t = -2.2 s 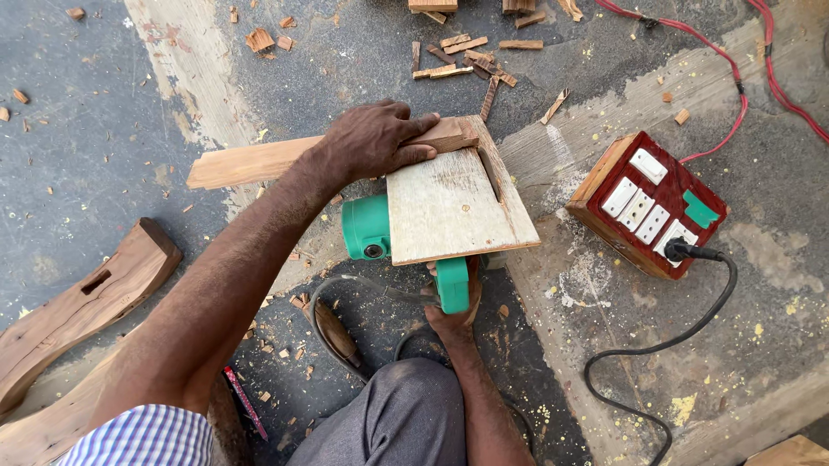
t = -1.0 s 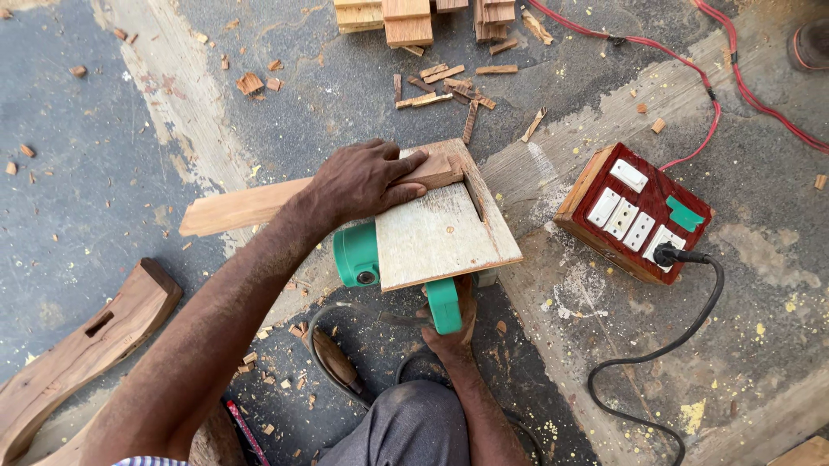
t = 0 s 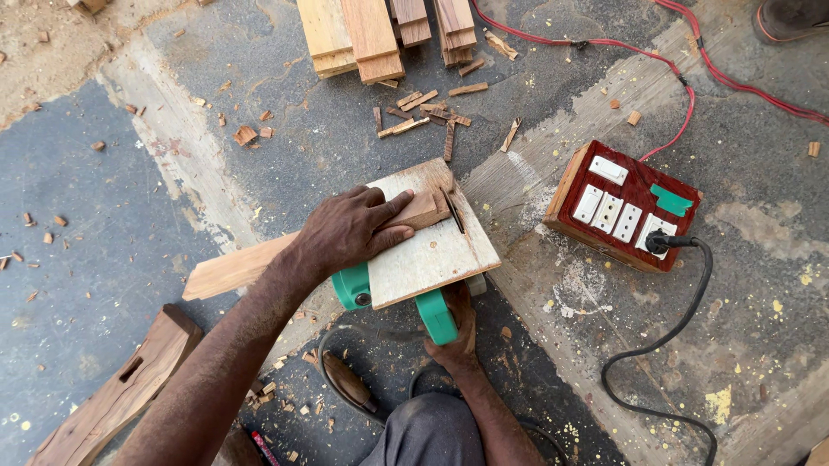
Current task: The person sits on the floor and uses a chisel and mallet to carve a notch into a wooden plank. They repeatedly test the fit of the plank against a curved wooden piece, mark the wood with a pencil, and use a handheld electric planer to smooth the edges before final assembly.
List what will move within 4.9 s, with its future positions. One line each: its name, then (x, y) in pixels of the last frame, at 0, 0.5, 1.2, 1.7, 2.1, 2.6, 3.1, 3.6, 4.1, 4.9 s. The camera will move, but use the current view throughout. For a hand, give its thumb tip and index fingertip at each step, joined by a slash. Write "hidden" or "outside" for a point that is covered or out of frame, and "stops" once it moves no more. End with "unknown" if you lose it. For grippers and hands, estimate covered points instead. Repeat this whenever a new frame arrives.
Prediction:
straight wooden plank with tenon: (315, 243) (220, 316) outside outside outside (92, 447) (184, 351) (164, 366) (170, 376) (226, 322)
wooden club mallet: (238, 453) (238, 453) (238, 453) (238, 453) (238, 453) (336, 457) outside outside outside outside
curved wooden piece with two mortises: (117, 395) (117, 395) (117, 395) (117, 395) (117, 395) (117, 395) (117, 395) (117, 395) (117, 395) (188, 422)
left hand: (411, 232)/(407, 192) (351, 350)/(360, 280) outside outside outside outside (116, 372)/(124, 354) (101, 415)/(100, 390) (87, 434)/(88, 387) (241, 428)/(181, 388)
right hand: (424, 320)/(433, 291) (426, 294)/(445, 263) outside outside outside/(289, 460) outside/(346, 443) outside outside outside (289, 379)/(268, 335)

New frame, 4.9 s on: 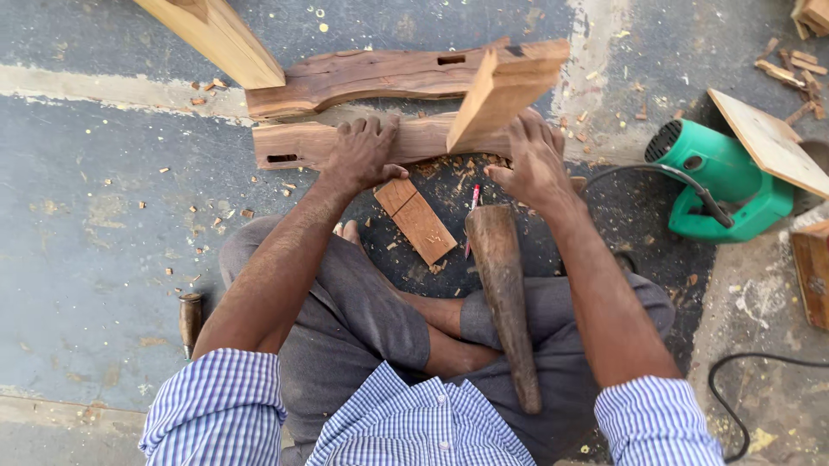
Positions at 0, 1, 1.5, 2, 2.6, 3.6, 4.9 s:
straight wooden plank with tenon: (499, 93) (499, 165) (491, 234) (490, 293) (484, 257) (453, 258) (508, 251)
curved wooden piece with two mortises: (395, 140) (313, 276) (307, 282) (295, 324) (300, 290) (243, 299) (283, 324)
left hand: (403, 181)/(389, 113) (383, 290)/(360, 274) (331, 280)/(336, 252) (298, 300)/(325, 290) (262, 301)/(327, 265) (345, 346)/(311, 296) (299, 355)/(323, 286)
right hand: (494, 177)/(510, 132) (458, 311)/(460, 268) (435, 374)/(452, 317) (485, 322)/(447, 265) (478, 300)/(450, 238) (460, 306)/(432, 245) (615, 168)/(631, 139)

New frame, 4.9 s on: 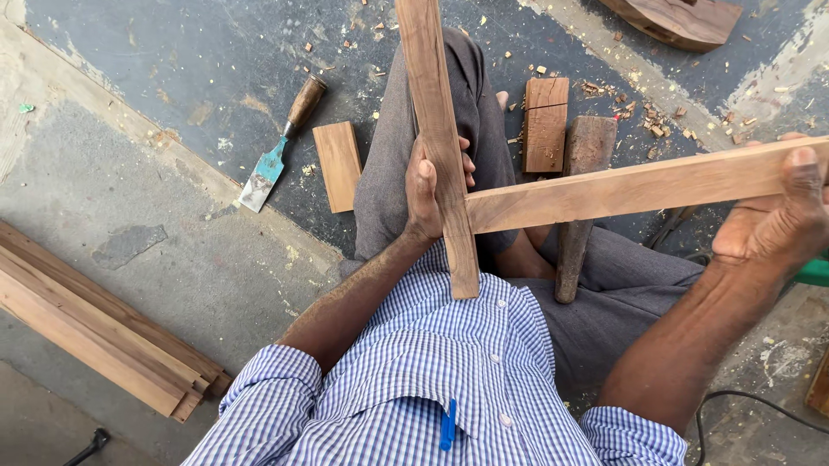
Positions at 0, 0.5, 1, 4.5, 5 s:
straight wooden plank with tenon: (648, 185) (654, 234) (753, 188) outside (728, 51)
curved wooden piece with two mortises: (437, 129) (371, 113) (432, 41) (549, 37) (549, 37)
curved wooden piece with attached pale rail: (667, 18) (667, 18) (667, 18) outside (550, 23)
left hand: (420, 171)/(449, 136) (447, 187)/(445, 141) (523, 99)/(511, 58) outside (765, 151)/(803, 141)

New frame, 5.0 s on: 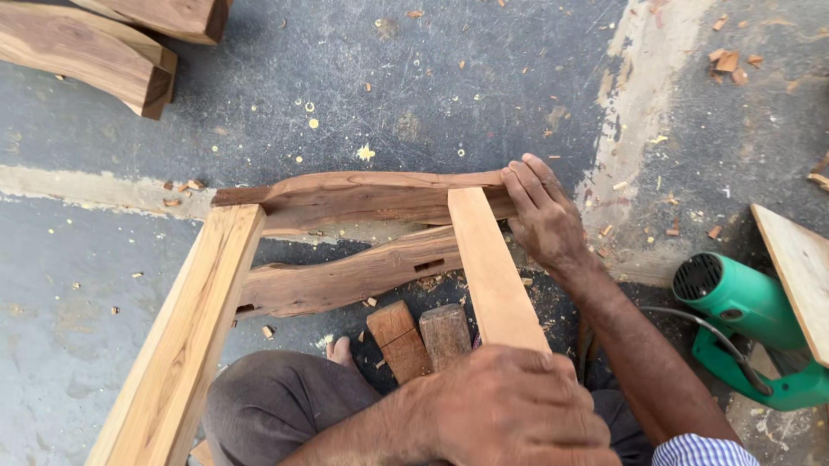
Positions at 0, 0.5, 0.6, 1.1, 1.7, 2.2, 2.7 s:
straight wooden plank with tenon: (503, 298) (502, 279) (501, 278) (522, 236) (453, 200) (453, 213) (438, 210)
curved wooden piece with attached pale rail: (369, 201) (368, 203) (367, 204) (367, 186) (361, 178) stops
left hand: outside/(607, 447) (578, 439)/(606, 418) (582, 441)/(608, 423) (630, 289)/(644, 219) (459, 324)/(523, 355) (486, 280)/(475, 167) (481, 244)/(472, 197)
right hand: (517, 206)/(507, 167) (517, 209)/(506, 173) (518, 210)/(509, 173) (511, 212)/(507, 164) (463, 248)/(457, 187) (424, 237)/(433, 189) (430, 229)/(436, 207)

